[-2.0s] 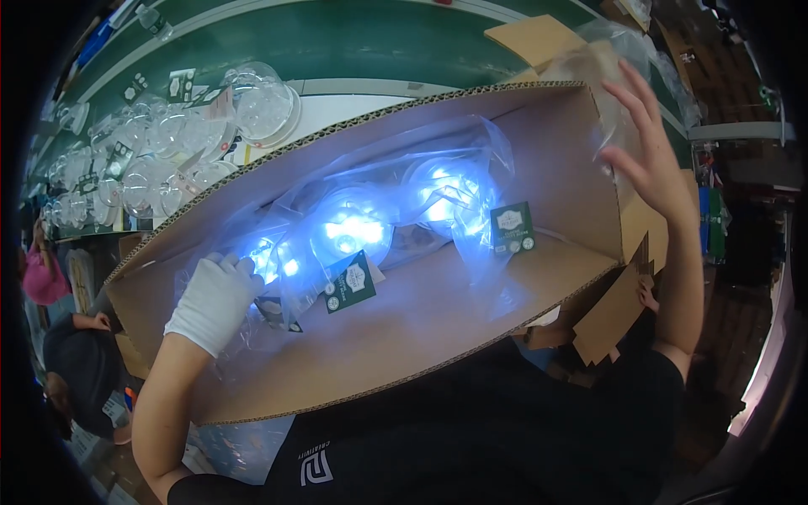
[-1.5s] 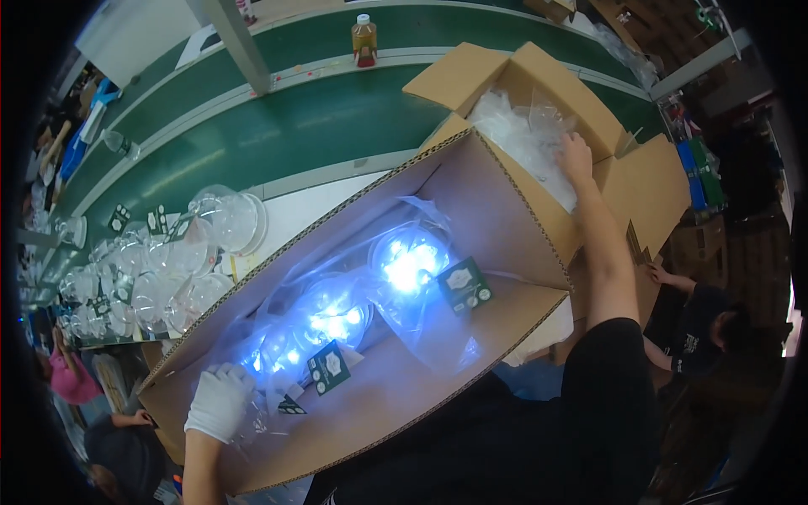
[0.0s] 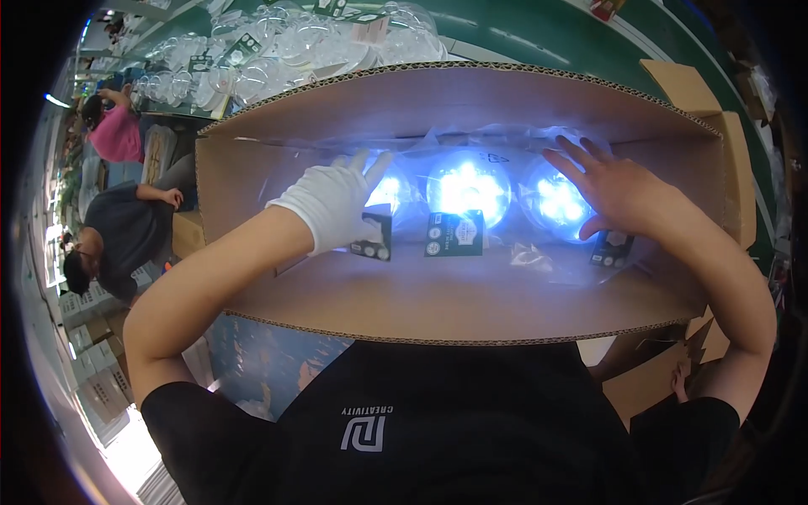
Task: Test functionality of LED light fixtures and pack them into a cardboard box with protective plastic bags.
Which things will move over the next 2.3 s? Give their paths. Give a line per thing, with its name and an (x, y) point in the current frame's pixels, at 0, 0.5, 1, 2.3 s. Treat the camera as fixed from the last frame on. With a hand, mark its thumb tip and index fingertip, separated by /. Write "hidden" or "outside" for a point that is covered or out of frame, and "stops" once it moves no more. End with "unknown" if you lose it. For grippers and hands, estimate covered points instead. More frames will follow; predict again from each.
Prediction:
left hand: (371, 234)/(379, 152) (346, 230)/(371, 155) (373, 229)/(394, 193) (217, 289)/(207, 246)
right hand: (581, 216)/(552, 153) (588, 239)/(549, 168) (495, 253)/(488, 242) (570, 365)/(586, 296)

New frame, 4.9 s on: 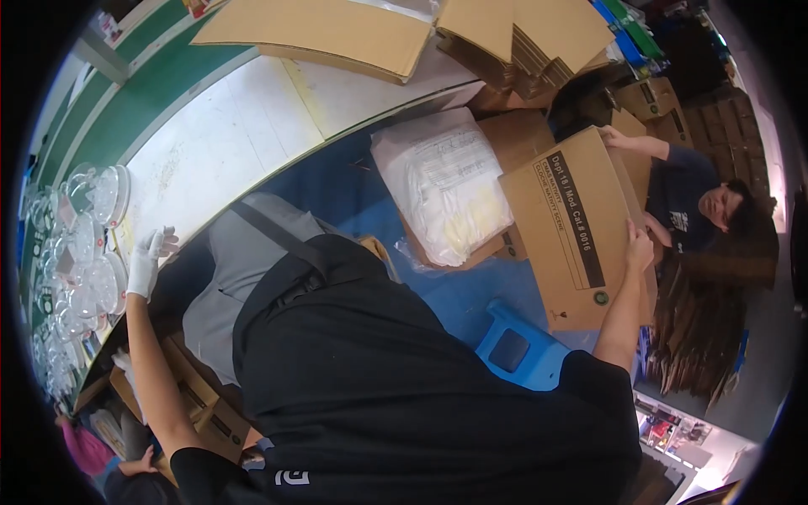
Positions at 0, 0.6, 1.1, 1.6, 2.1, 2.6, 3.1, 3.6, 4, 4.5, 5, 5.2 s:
long printed cardboard box: (581, 230) (570, 220) hidden hidden hidden hidden hidden (468, 93) stops
clear LED dome with green tag: hidden hidden (45, 185) (45, 185) (68, 169) (78, 152) (90, 104) (191, 137) (190, 174) (191, 174) (201, 193) (203, 191)
left hand: (161, 230)/(173, 232) (163, 256)/(170, 260) (74, 265)/(82, 257) unknown
right hand: (628, 218)/(632, 234) (564, 187)/(566, 193) (431, 210)/(430, 208) (274, 195)/(274, 191) (266, 166)/(269, 170) (279, 168)/(282, 168) (238, 174)/(237, 132) (238, 176)/(237, 105) (227, 213)/(218, 144) (236, 210)/(215, 143) stops

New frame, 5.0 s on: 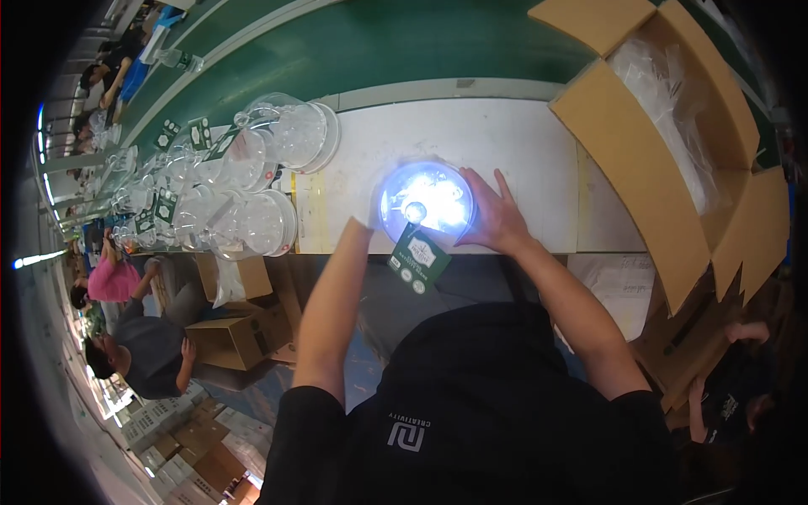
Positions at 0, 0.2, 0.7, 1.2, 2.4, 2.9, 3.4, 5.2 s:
clear LED dome with green tag: (427, 205) (433, 208) (430, 209) (441, 210) (450, 225) (464, 241) (460, 239) (442, 229)
left hand: (405, 173)/(426, 172) (383, 199)/(395, 176) (428, 243)/(392, 186) (446, 251)/(399, 181) (436, 250)/(414, 187) (399, 240)/(415, 198) (335, 191)/(340, 134) (391, 153)/(420, 121)
right hand: (455, 246)/(467, 171) (458, 243)/(469, 171) (457, 238)/(464, 173) (463, 233)/(468, 178) (471, 240)/(473, 192) (468, 238)/(472, 188) (467, 238)/(473, 188) (461, 233)/(469, 180)

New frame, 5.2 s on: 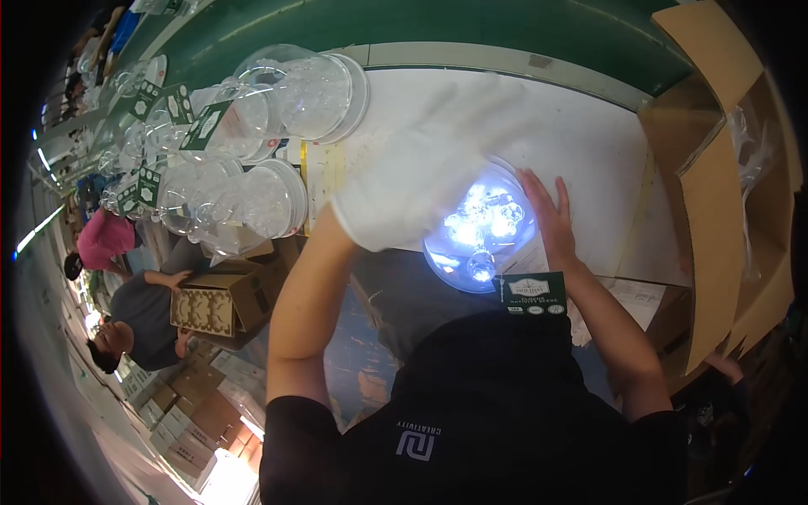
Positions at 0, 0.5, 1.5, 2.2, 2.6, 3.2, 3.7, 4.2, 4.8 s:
clear LED dome with green tag: (480, 225) (480, 215) (503, 200) (482, 190) (468, 156) (482, 205) (486, 185) (490, 202) (486, 189)
left hand: (469, 178)/(505, 120) (465, 253)/(450, 203) (520, 204)/(497, 165) (501, 289)/(523, 288) (536, 184)/(533, 163) (529, 233)/(520, 204) (487, 222)/(437, 179) (513, 208)/(484, 166) (409, 307)/(422, 248)
right hand: (501, 232)/(525, 177) (499, 231)/(519, 173) (496, 229)/(524, 163) (503, 209)/(526, 151) (505, 206)/(517, 161) (500, 223)/(532, 156) (497, 229)/(524, 159) (497, 228)/(528, 156) (497, 239)/(522, 173)

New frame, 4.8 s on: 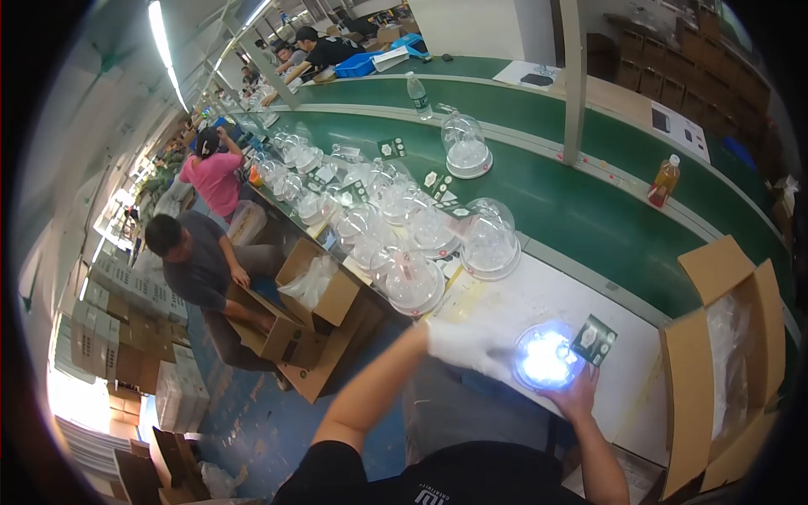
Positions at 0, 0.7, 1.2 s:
clear LED dome with green tag: (548, 356) (528, 387) (538, 375)
clear LED dome with green tag: (466, 146) (492, 153) (532, 136)
left hand: (503, 370)/(519, 349) (479, 123)/(464, 118) (499, 105)/(486, 105)
right hand: (539, 393)/(574, 353) (546, 395)/(567, 372) (539, 399)/(565, 369)

